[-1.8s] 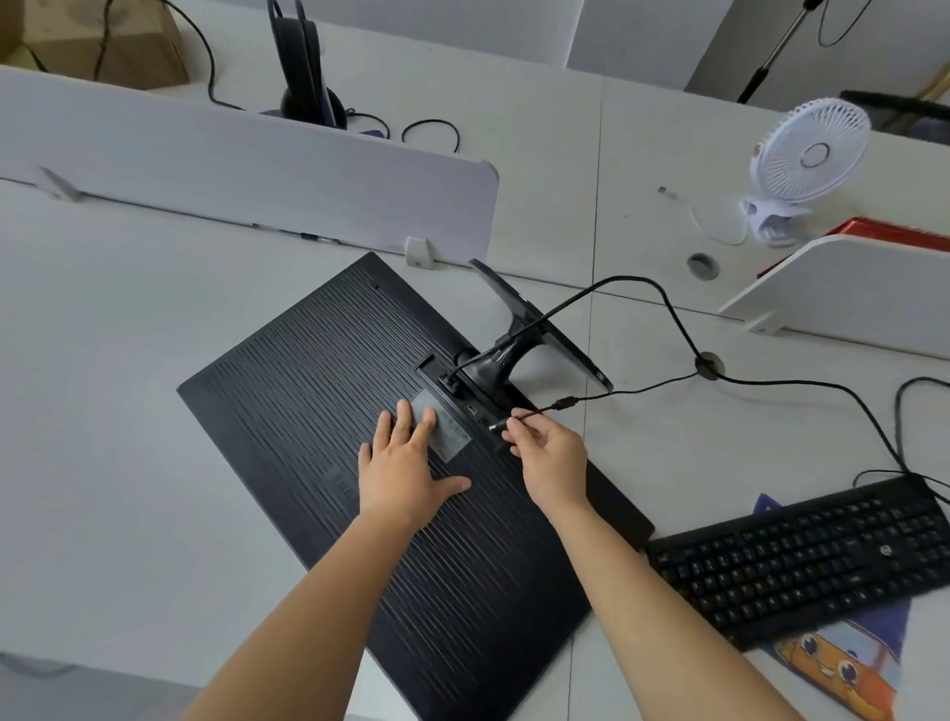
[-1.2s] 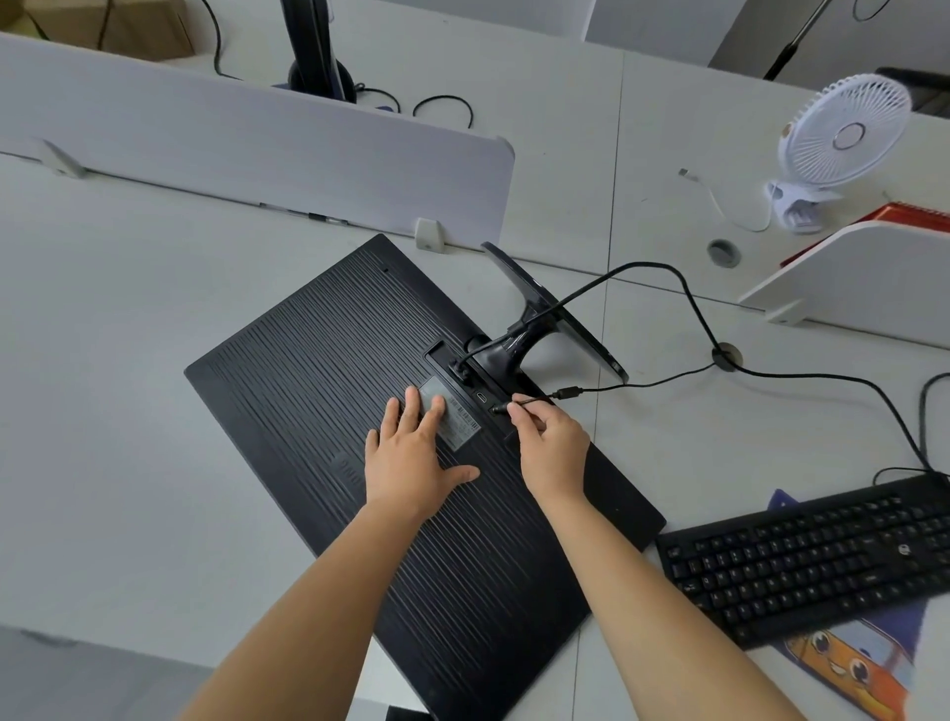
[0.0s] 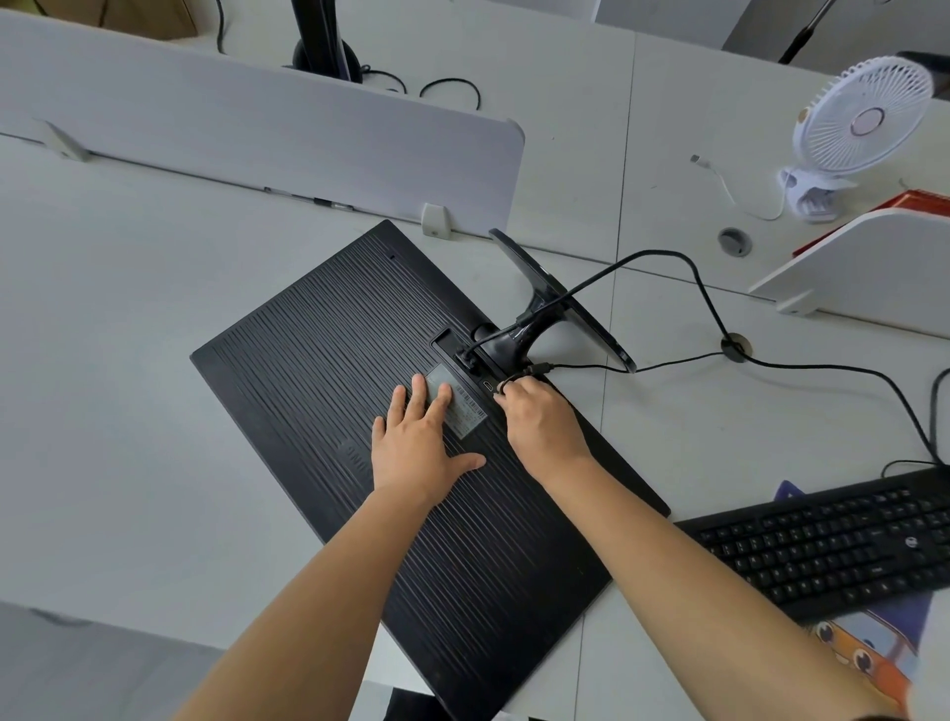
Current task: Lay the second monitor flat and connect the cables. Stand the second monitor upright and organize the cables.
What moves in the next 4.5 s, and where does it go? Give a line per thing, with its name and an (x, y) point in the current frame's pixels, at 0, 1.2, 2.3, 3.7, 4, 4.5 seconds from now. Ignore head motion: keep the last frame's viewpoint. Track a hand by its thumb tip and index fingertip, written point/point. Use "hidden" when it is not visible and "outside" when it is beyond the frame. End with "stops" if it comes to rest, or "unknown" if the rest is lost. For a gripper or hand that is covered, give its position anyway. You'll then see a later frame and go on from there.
black Samsung monitor: (430, 458) (430, 458) (430, 458) (463, 481) (454, 444) (472, 329)
thin black monitor power cable: (543, 367) (549, 368) (559, 373) (714, 358) stops
left hand: (483, 452)/(442, 378) (484, 453)/(443, 376) (484, 453)/(442, 377) (326, 488)/(340, 522) (326, 468)/(330, 518) (471, 311)/(471, 350)
right hand: (505, 397)/(511, 405) (502, 394)/(512, 396) (498, 408)/(516, 387) (656, 526)/(652, 561) (687, 499)/(679, 517) outside

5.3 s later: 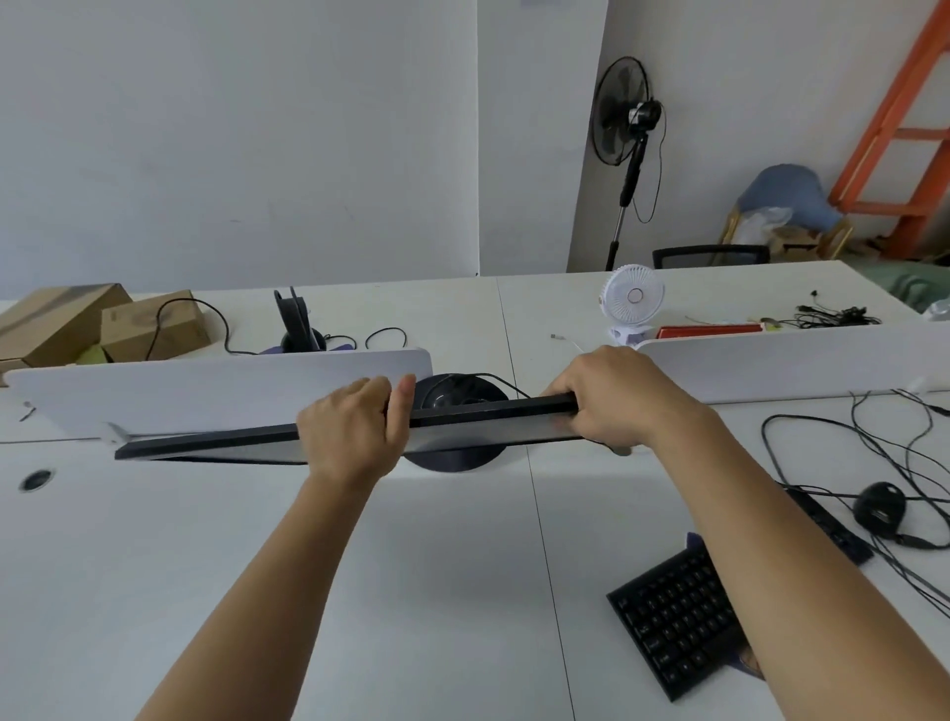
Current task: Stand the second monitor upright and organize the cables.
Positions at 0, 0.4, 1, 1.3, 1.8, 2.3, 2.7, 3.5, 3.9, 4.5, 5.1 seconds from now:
black Samsung monitor: (378, 431) (383, 421) (401, 408) (400, 398) (404, 388) (394, 391) (381, 389) (420, 386) stops
thick black power cord: (775, 418) (775, 418) (775, 418) (775, 418) (775, 418) (775, 418) (775, 418) (775, 418) (775, 418) (775, 418) (799, 412)
left hand: (397, 363)/(378, 419) (380, 287)/(356, 353) (410, 393)/(397, 298) (412, 368)/(400, 287) (415, 362)/(398, 286) (406, 373)/(388, 302) (421, 372)/(392, 289) (737, 481)/(700, 530) (892, 545)/(863, 605) (843, 447)/(833, 489) (791, 468)/(789, 480)
right hand: (577, 413)/(552, 418) (533, 373)/(545, 365) (520, 339)/(529, 302) (523, 341)/(529, 290) (524, 333)/(534, 287) (529, 344)/(536, 295) (530, 358)/(537, 281) (826, 556)/(814, 560) outside/(940, 625) outside (902, 474)/(900, 477)

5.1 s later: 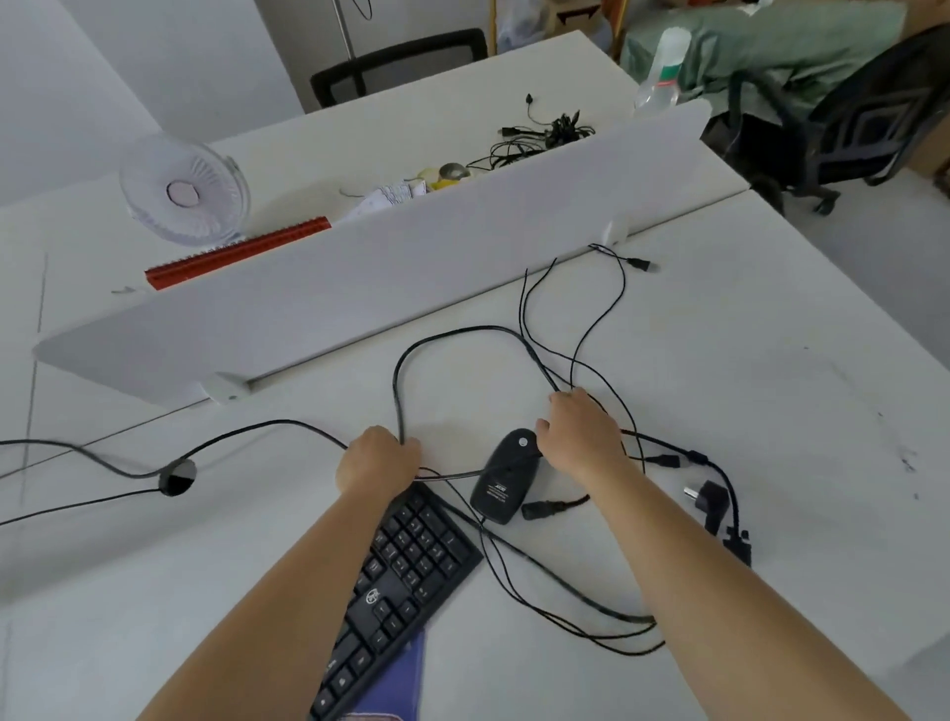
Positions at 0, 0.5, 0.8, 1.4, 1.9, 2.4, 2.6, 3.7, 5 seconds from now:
thick black power cord: (453, 330) (448, 295) (369, 185) (272, 30) (151, 36) (20, 251) (96, 344) outside outside
black wired mouse: (505, 476) (505, 476) (514, 464) (424, 452) (396, 457) stops
left hand: (403, 447)/(396, 470) (412, 390)/(407, 391) (309, 231)/(330, 230) unknown
right hand: (545, 410)/(554, 405) (540, 421)/(550, 405) (553, 478)/(548, 451) (385, 457)/(388, 470) (375, 333)/(368, 432) (290, 621)/(325, 644) outside/(296, 690) outside unknown

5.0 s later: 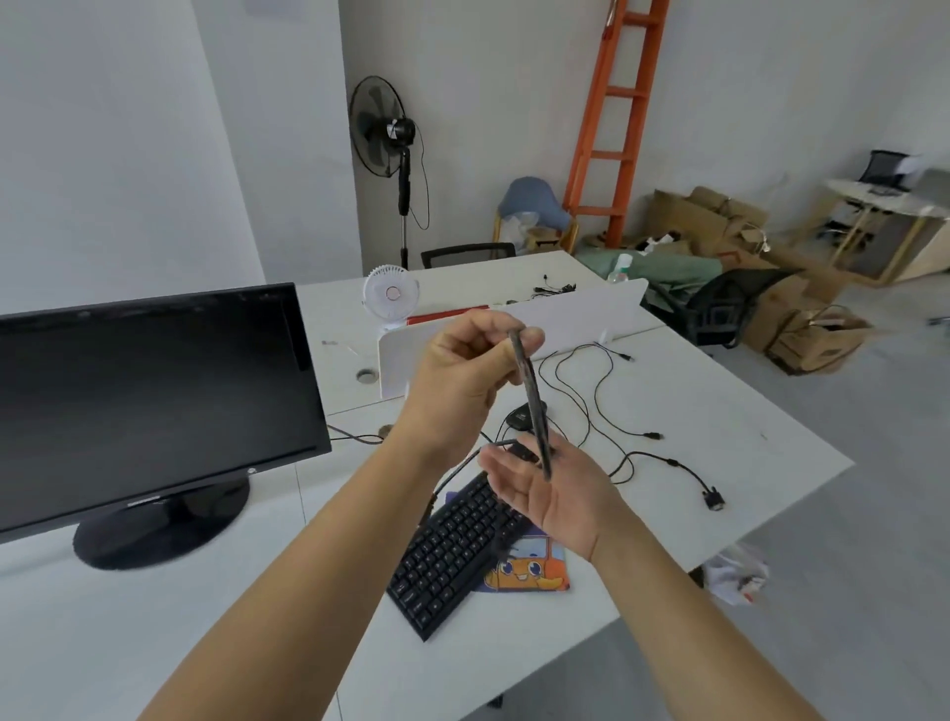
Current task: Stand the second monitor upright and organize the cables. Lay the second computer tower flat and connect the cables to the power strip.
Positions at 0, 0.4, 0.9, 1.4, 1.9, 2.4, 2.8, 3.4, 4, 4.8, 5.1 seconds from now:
thick black power cord: (531, 398) (504, 593) outside outside outside outside outside stops
left hand: (535, 343)/(523, 335) (446, 607)/(434, 617) outside outside outside outside outside outside outside outside outside
right hand: (533, 431)/(507, 445) (651, 540)/(647, 534) outside outside outside outside outside outside outside outside/(290, 718) outside

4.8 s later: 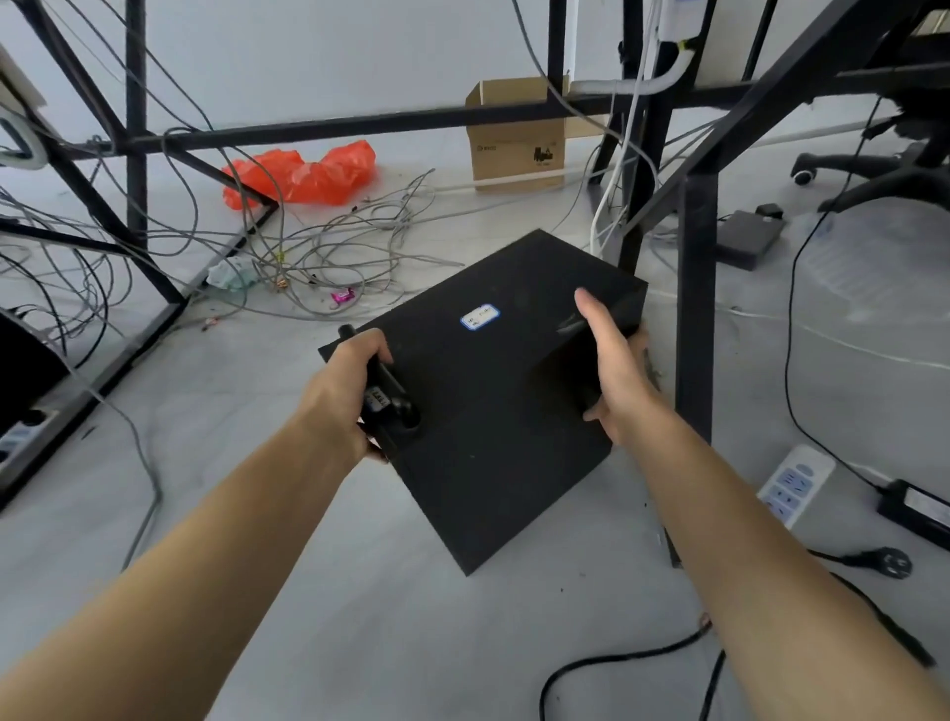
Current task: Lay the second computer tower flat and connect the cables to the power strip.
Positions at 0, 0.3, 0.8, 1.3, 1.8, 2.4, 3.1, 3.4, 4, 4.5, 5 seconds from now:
black computer tower: (482, 394) (423, 388) (386, 418) (449, 400) (447, 423) (435, 422) (416, 451) (405, 461) (497, 365) stops
left hand: (394, 364)/(391, 368) (285, 403)/(314, 395) (230, 486)/(247, 481) (299, 487)/(313, 505) (331, 571)/(350, 587) (299, 503)/(303, 516) (361, 376)/(335, 389) (376, 364)/(350, 367) (772, 414)/(728, 457) (755, 408)/(721, 447) (736, 369)/(697, 408)
right hand: (578, 284)/(617, 304) (546, 292)/(561, 291) (573, 337)/(557, 372) (573, 318)/(588, 336) (525, 343)/(572, 344) (513, 350)/(553, 348) (475, 397)/(490, 379) (522, 445)/(529, 426) (927, 489)/(909, 482) (790, 507)/(793, 521) (767, 492)/(765, 500)

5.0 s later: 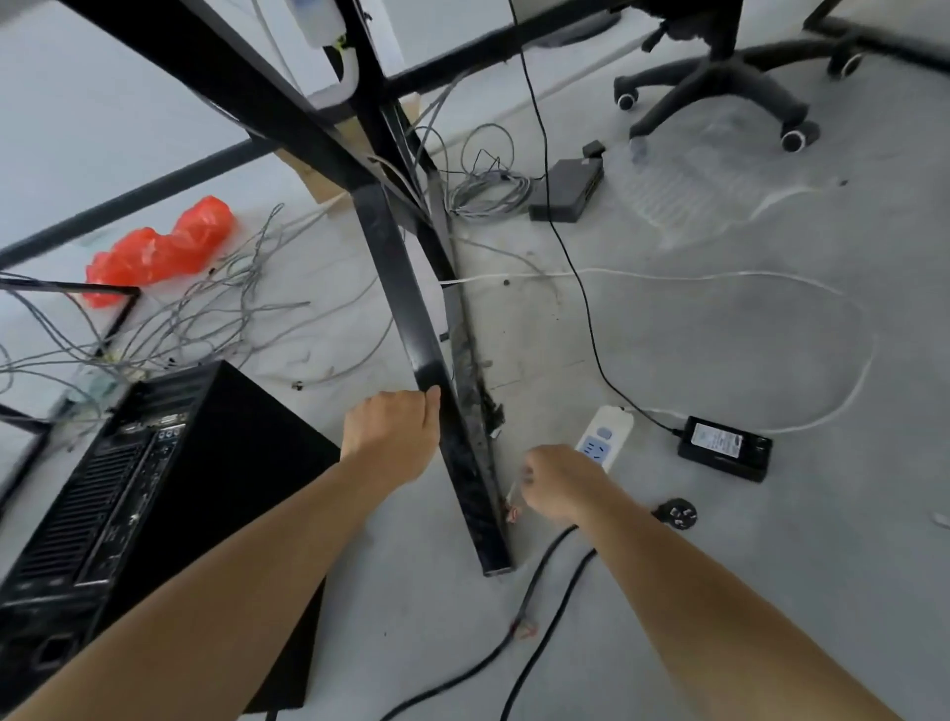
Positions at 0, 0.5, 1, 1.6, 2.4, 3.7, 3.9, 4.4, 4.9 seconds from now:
black power adapter brick: (724, 447) (724, 447) (724, 447) (724, 447) (724, 447) (682, 448) (652, 392) (647, 379) (670, 375)
left hand: (434, 382)/(413, 431) (416, 326)/(415, 359) (432, 327)/(422, 351) (433, 334)/(421, 354) (432, 331)/(423, 350) (426, 333)/(423, 356) (428, 333)/(425, 356) (430, 332)/(427, 357) (426, 306)/(415, 331)
right hand: (532, 481)/(538, 488) (560, 447)/(560, 453) (559, 384)/(560, 381) (548, 459)/(550, 456) (603, 479)/(604, 461) (670, 460)/(698, 441) (643, 403)/(659, 368) (650, 393)/(658, 365) (545, 311)/(545, 292)

